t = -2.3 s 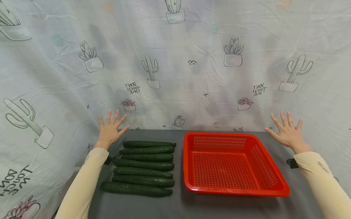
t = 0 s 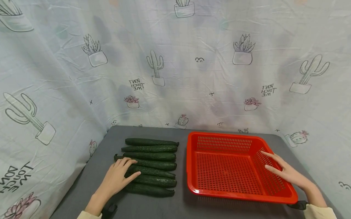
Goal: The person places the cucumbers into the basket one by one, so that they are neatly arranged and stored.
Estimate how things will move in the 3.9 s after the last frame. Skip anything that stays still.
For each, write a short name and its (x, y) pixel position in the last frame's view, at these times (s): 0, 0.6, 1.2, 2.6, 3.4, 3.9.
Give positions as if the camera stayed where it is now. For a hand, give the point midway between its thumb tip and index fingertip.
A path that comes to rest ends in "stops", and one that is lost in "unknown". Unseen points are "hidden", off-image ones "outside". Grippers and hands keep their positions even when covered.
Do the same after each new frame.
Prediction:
long green cucumber: (139, 189) (139, 189) (138, 188) (136, 189) (140, 174) (151, 162)
left hand: (136, 169) (134, 188) (134, 193) (134, 193) (137, 179) (148, 164)

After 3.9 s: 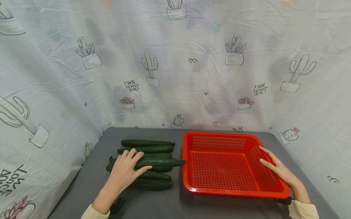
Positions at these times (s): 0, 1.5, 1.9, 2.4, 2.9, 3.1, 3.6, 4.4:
long green cucumber: (146, 162) (181, 147) (192, 145) (203, 139) (216, 139) (220, 140) (221, 143) (218, 150)
left hand: (144, 164) (181, 148) (193, 147) (206, 139) (220, 137) (223, 137) (225, 140) (220, 149)

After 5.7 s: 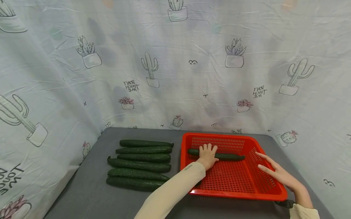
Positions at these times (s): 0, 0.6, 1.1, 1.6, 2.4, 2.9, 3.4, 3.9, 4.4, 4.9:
left hand: (217, 156) (217, 153) (222, 150) (222, 148) (211, 154) (198, 158) (183, 161) (167, 171) (150, 180) (137, 188)

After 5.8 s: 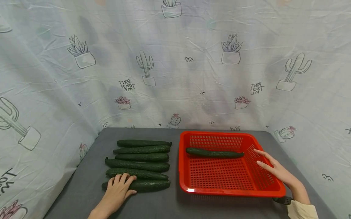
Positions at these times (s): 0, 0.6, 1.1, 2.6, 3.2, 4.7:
long green cucumber: (137, 186) (134, 180) (135, 172) (189, 152) (207, 150) (217, 152)
left hand: (134, 189) (133, 184) (134, 175) (189, 155) (207, 151) (221, 150)

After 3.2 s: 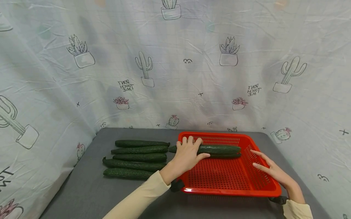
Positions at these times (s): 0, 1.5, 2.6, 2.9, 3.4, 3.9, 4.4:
long green cucumber: (205, 150) (214, 152) (213, 160) (213, 160) (214, 163) stops
left hand: (204, 151) (218, 151) (217, 158) (217, 157) (219, 154) (219, 150) (217, 148)

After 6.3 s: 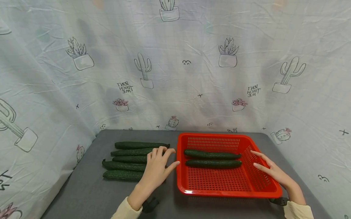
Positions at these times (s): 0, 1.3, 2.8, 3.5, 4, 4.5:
long green cucumber: (134, 176) (134, 176) (133, 169) (146, 157) (157, 152) (172, 149)
left hand: (176, 159) (134, 179) (131, 172) (142, 160) (155, 154) (171, 150)

